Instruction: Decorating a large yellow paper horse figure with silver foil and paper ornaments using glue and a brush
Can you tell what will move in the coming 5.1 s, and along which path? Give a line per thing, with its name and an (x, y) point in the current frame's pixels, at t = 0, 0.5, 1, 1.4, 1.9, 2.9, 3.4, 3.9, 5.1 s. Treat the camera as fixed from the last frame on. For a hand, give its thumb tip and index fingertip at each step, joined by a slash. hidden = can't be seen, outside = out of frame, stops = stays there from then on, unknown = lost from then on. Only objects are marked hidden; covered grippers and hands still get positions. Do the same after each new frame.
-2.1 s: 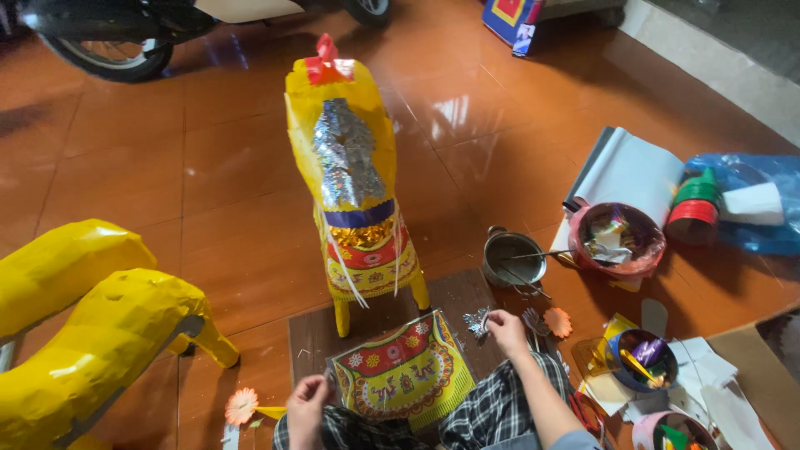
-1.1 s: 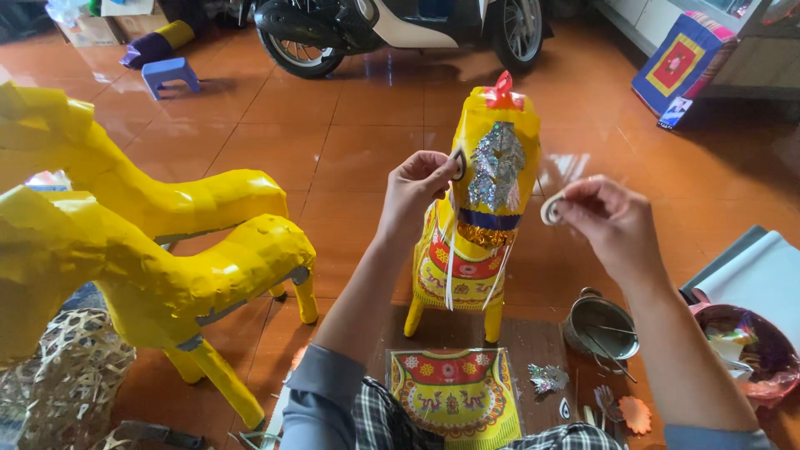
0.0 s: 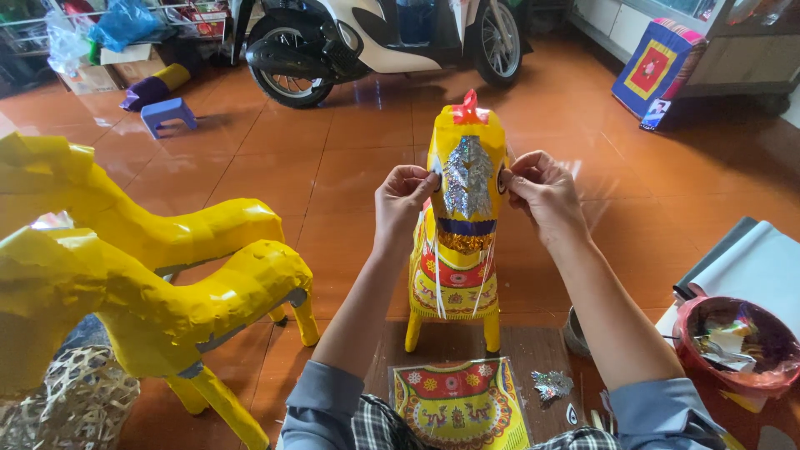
left hand: (439, 172)/(430, 174) (423, 184)/(423, 174) (426, 210)/(438, 176) (418, 188)/(435, 160) (412, 188)/(434, 154) (422, 189)/(444, 165) (398, 333)/(404, 323) (433, 416)/(435, 414) (422, 424)/(431, 421)
right hand: (503, 174)/(515, 170) (508, 176)/(516, 170) (496, 177)/(506, 159) (507, 175)/(503, 156) (506, 179)/(503, 157) (511, 205)/(500, 184) (565, 354)/(562, 354) (607, 447)/(607, 446) outside

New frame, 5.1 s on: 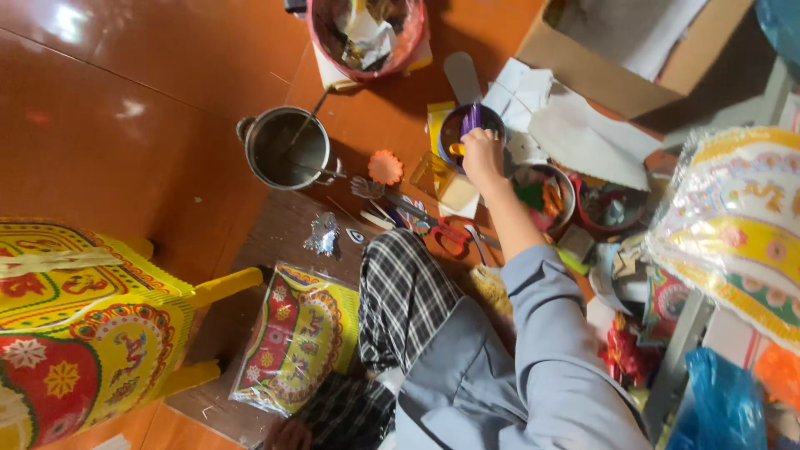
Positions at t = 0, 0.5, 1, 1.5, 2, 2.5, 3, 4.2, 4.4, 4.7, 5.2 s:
yellow paper cone: (458, 149) (460, 148) (465, 135) (440, 214) (451, 219) stops
purple paper cone: (472, 119) (472, 119) (472, 119) (472, 119) (462, 129) (491, 109) (482, 113) stops
green paper cone: hidden hidden (471, 151) (471, 151) (471, 151) (471, 151) hidden (469, 119) (476, 132) stops
left hand: (291, 403)/(294, 389) (277, 428)/(285, 407) (273, 441)/(278, 421) (269, 435)/(273, 418) (270, 436)/(278, 420) (268, 434)/(277, 416) (276, 427)/(282, 408) (283, 413)/(286, 401) (273, 428)/(283, 409) unknown
right hand: (471, 144)/(466, 142) (480, 146)/(461, 134) (477, 139)/(473, 138) (448, 214)/(448, 212) (450, 146)/(473, 136) (480, 119)/(490, 123) (474, 133)/(485, 127) (459, 146)/(462, 147) (460, 158)/(459, 155) (456, 157)/(454, 158) (411, 196)/(413, 196)

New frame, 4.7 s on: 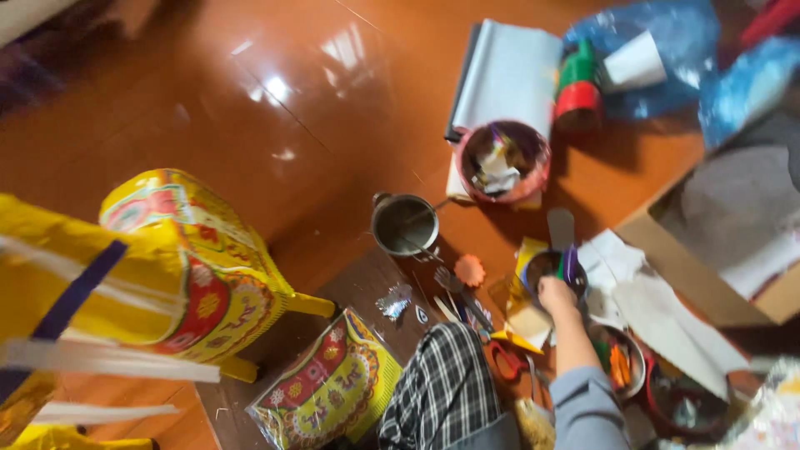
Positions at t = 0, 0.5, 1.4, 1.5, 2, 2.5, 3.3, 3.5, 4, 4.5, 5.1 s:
small round gold foil ornament: hidden (493, 310) outside outside outside outside (350, 413) (332, 419) (337, 437) (366, 418) outside
right hand: (541, 292)/(539, 293) (500, 305)/(502, 305) outside outside (317, 445)/(323, 448) (494, 325)/(492, 324) (341, 425)/(341, 404) (341, 416)/(339, 411) (552, 301)/(545, 305) (397, 397)/(389, 398) outside

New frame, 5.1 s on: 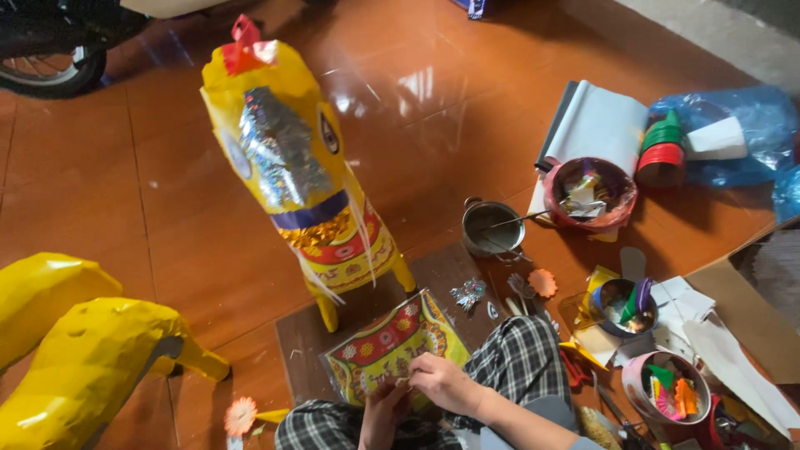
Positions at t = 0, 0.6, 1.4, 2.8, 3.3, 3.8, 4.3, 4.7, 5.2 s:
small round gold foil ornament: (402, 381) hidden hidden (406, 329) (403, 336) (401, 334) (362, 337) (249, 224) (262, 219)
small round gold foil ornament: hidden (463, 250) (474, 237) (413, 328) (420, 329) (409, 332) (410, 303) (360, 186) (350, 196)
left hand: (406, 382)/(405, 385) (331, 387)/(334, 394) (343, 387)/(342, 392) (409, 332)/(409, 324) (403, 338)/(399, 330) (404, 337)/(403, 328) (358, 344)/(357, 328) (256, 232)/(241, 217) (276, 238)/(262, 221)
right hand: (410, 379)/(414, 382) (466, 249)/(462, 247) (479, 237)/(472, 238) (418, 338)/(408, 332) (425, 330)/(415, 327) (418, 346)/(406, 338) (418, 311)/(411, 303) (370, 186)/(364, 174) (352, 202)/(347, 196)

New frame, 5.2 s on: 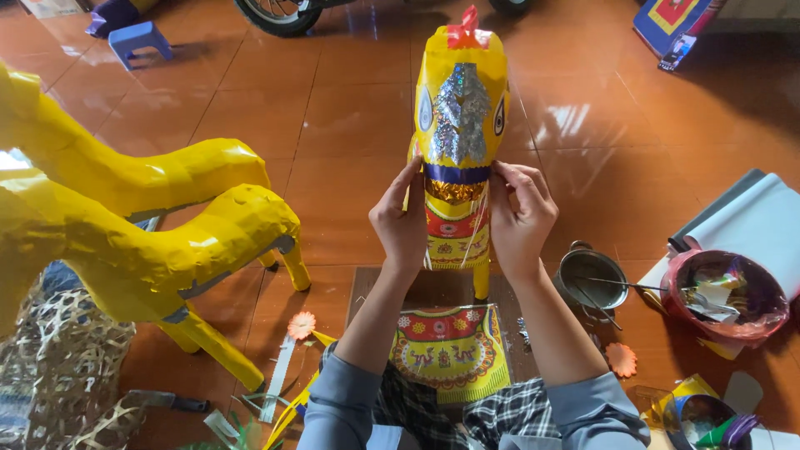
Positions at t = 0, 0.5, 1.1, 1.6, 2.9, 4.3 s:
left hand: (419, 177)/(417, 158) (422, 198)/(421, 160) (414, 202)/(415, 162) (418, 198)/(420, 160) (400, 317)/(405, 313) (380, 248)/(374, 232)
right hand: (493, 171)/(494, 163) (493, 173)/(498, 161) (502, 188)/(503, 167) (490, 195)/(484, 169) outside (592, 385)/(597, 376)

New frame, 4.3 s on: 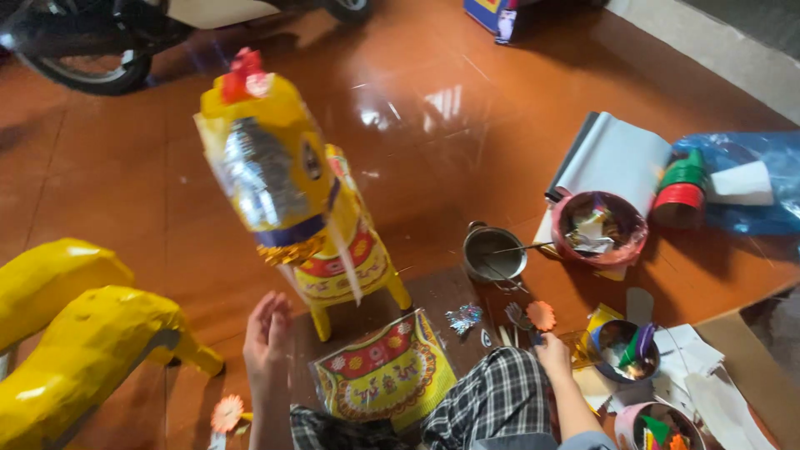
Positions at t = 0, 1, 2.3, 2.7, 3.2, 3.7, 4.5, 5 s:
decorated yellow paper horse: (300, 206) (340, 186) (362, 237) (360, 235) (360, 250) (363, 247) (367, 243) (331, 198)
blue pen: (538, 339) (521, 333) (448, 236) (424, 223) (253, 339) (178, 322) (250, 281) (438, 333)
left hand: (279, 315)/(271, 297) (314, 233)/(258, 191) (376, 403)/(290, 319) (377, 414)/(293, 326) (379, 411)/(295, 325) (382, 402)/(296, 320) (381, 394)/(292, 319) (321, 241)/(256, 209)
right hand: (536, 345)/(538, 335) (521, 338)/(520, 329) (457, 230)/(464, 215) (427, 203)/(443, 203) (244, 357)/(230, 340) (188, 347)/(204, 333) (243, 275)/(247, 267) (435, 343)/(428, 333)

